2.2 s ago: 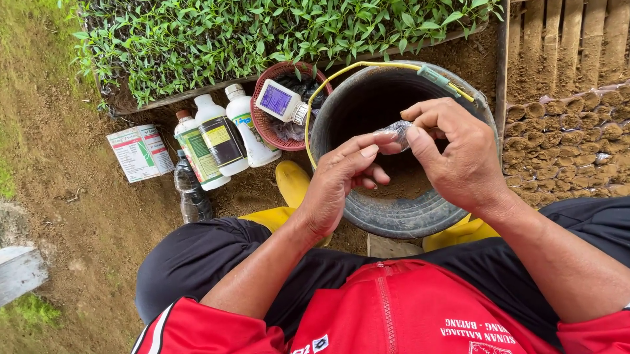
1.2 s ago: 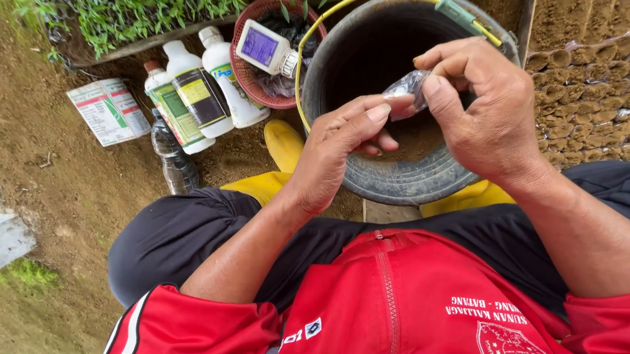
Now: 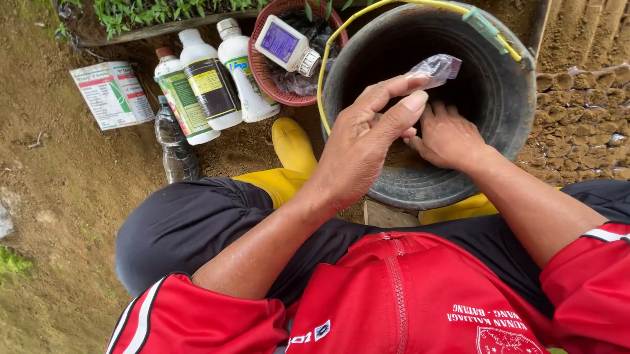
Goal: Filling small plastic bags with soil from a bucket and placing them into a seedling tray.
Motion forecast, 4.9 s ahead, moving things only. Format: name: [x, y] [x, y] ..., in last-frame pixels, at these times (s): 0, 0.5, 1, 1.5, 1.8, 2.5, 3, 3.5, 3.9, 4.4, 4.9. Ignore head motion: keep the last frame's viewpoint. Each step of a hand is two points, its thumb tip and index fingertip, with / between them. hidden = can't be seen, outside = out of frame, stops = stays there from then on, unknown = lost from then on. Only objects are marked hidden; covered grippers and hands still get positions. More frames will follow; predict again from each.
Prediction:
small clear plastic bag: [435, 71] [420, 79] [383, 87] [413, 123] [423, 130] [422, 136] [421, 128] [404, 108] [398, 100] [384, 92] [411, 125]
left hand: [415, 102]/[428, 78] [410, 117]/[416, 89] [394, 135]/[384, 98] [412, 153]/[404, 128] [419, 159]/[416, 134] [422, 165]/[424, 136] [419, 159]/[418, 131] [408, 140]/[403, 116] [405, 137]/[400, 103] [393, 129]/[390, 94] [413, 148]/[409, 136]
right hand: [408, 135]/[425, 109] [368, 150]/[366, 133] [394, 141]/[395, 151] [524, 32]/[487, 75] [511, 51]/[484, 109] [502, 86]/[477, 146] [460, 60]/[433, 66] [363, 148]/[371, 132] [363, 148]/[376, 151] [422, 114]/[434, 151] [492, 48]/[472, 86]

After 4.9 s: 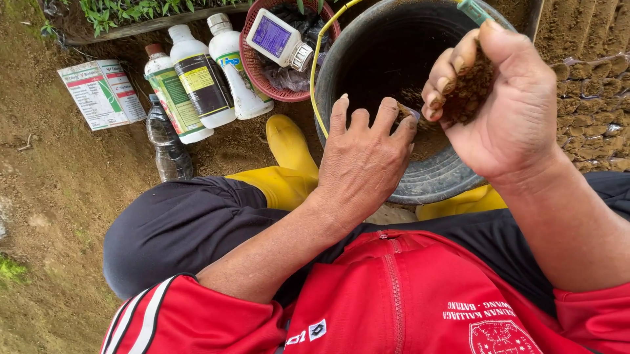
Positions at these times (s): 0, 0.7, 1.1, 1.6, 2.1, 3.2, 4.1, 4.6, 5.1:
small clear plastic bag: [407, 114] [413, 123] [413, 126] [411, 125] [412, 114] [389, 95] [382, 101] [392, 95] [395, 95]
left hand: [409, 138]/[405, 125] [413, 141]/[418, 124] [409, 139]/[415, 124] [413, 140]/[412, 136] [405, 133]/[412, 114] [393, 128]/[392, 99] [390, 126]/[387, 99] [400, 117]/[398, 101] [404, 118]/[404, 99]
right hand: [488, 30]/[468, 70] [489, 57]/[478, 106] [482, 75]/[472, 125] [471, 84]/[461, 131] [432, 85]/[410, 81] [395, 94]/[391, 101] [387, 99]/[380, 104] [401, 75]/[375, 86] [397, 77]/[372, 82]

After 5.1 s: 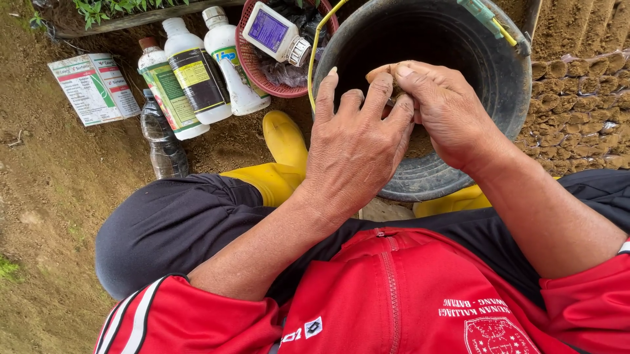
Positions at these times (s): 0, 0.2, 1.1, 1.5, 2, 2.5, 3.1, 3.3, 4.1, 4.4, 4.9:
small clear plastic bag: [395, 88] [397, 88] [399, 86] [392, 81] [392, 79] stops
left hand: [404, 112]/[404, 93] [406, 111]/[407, 93] [413, 115]/[412, 94] [415, 107]/[417, 84] [400, 94]/[377, 52] [402, 96]/[393, 63] stops
right hand: [397, 70]/[371, 75] [399, 69]/[372, 74] [400, 69]/[373, 72] [404, 65]/[375, 71] [404, 70]/[369, 68] [409, 64]/[373, 65] [409, 62]/[373, 64] [403, 68]/[369, 66] [410, 63]/[376, 62] stops

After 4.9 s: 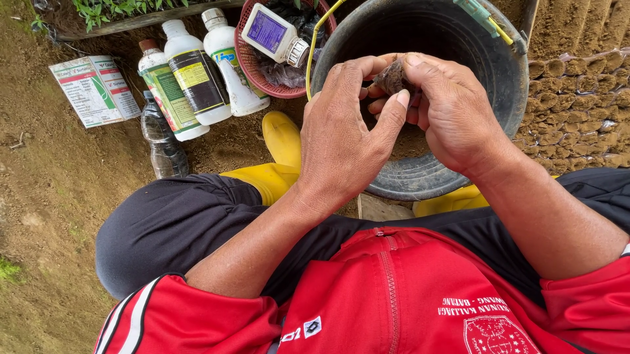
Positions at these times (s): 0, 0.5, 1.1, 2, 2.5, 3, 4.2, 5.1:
small clear plastic bag: [392, 77] [392, 77] [393, 78] [395, 78] [391, 76] [403, 73] [404, 70] [399, 108]
left hand: [400, 99]/[389, 66] [400, 98]/[389, 67] [401, 99]/[391, 70] [401, 100]/[391, 73] [396, 92]/[386, 62] [376, 75]/[373, 59] [362, 62]/[365, 56] [361, 77]/[380, 100]
right hand: [406, 64]/[372, 64] [405, 65]/[371, 65] [402, 65]/[370, 64] [404, 61]/[372, 65] [406, 63]/[374, 62] [423, 46]/[384, 52] [410, 74]/[386, 49] [421, 113]/[403, 97]

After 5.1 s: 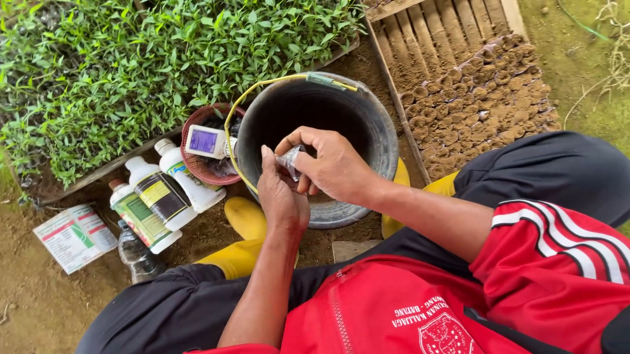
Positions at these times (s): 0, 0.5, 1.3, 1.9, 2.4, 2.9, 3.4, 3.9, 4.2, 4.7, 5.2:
small clear plastic bag: [292, 161] [292, 162] [268, 159] [277, 169] [257, 165] [276, 172] [304, 137] [307, 131] [311, 131] [305, 132] [276, 127]
left hand: [264, 152]/[286, 161] [258, 155]/[288, 150] [242, 148]/[279, 150] [244, 154]/[286, 161] [216, 150]/[271, 148] [242, 157]/[284, 163] [277, 118]/[309, 131] [281, 110]/[312, 127] [287, 108]/[319, 129] [280, 109]/[308, 129] [246, 111]/[282, 117]
right hand: [296, 158]/[280, 153] [297, 157]/[291, 157] [306, 128]/[302, 122] [319, 191]/[330, 183] [290, 125]/[295, 141] [253, 73]/[263, 113] [275, 56]/[291, 95] [285, 59]/[302, 98] [292, 64]/[308, 102] [290, 71]/[291, 111] [270, 130]/[267, 130]

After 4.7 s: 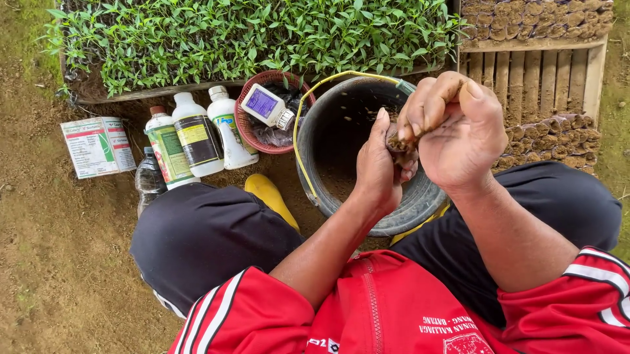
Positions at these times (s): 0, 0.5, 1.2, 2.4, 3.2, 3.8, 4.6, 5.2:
small clear plastic bag: [399, 141] [374, 125] [372, 130] [372, 138] [484, 98] [483, 106] [463, 123] hidden
left hand: [384, 109]/[404, 138] [354, 100]/[385, 118] [349, 103]/[381, 119] [342, 108]/[368, 91] [405, 168]/[388, 152] [412, 203]/[401, 188] [413, 203]/[400, 190] [413, 209]/[397, 199]
right hand: [465, 88]/[430, 123] [393, 131]/[380, 128] [381, 147]/[364, 131] [365, 145]/[372, 114] [481, 110]/[476, 88] [483, 114]/[477, 105] [467, 118]/[460, 122] [497, 108]/[492, 97]

